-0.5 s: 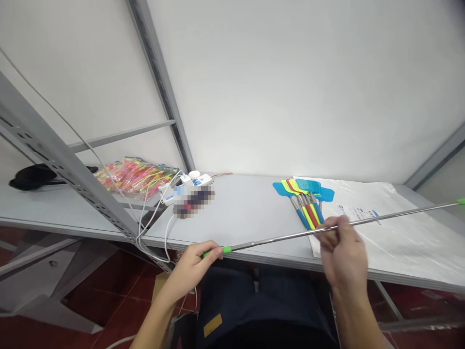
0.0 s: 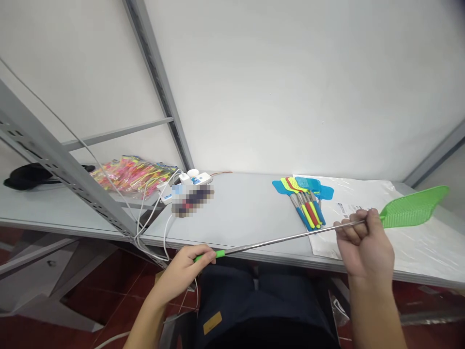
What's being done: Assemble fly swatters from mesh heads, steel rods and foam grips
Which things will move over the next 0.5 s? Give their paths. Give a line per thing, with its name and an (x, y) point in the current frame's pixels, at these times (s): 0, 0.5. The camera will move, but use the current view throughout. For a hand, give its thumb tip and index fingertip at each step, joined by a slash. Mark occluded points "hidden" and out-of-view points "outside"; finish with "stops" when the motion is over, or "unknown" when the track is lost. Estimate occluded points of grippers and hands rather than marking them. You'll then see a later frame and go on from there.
green telescopic fly swatter: (320, 231) (273, 228)
right hand: (369, 209)/(361, 218) (333, 230)/(312, 230)

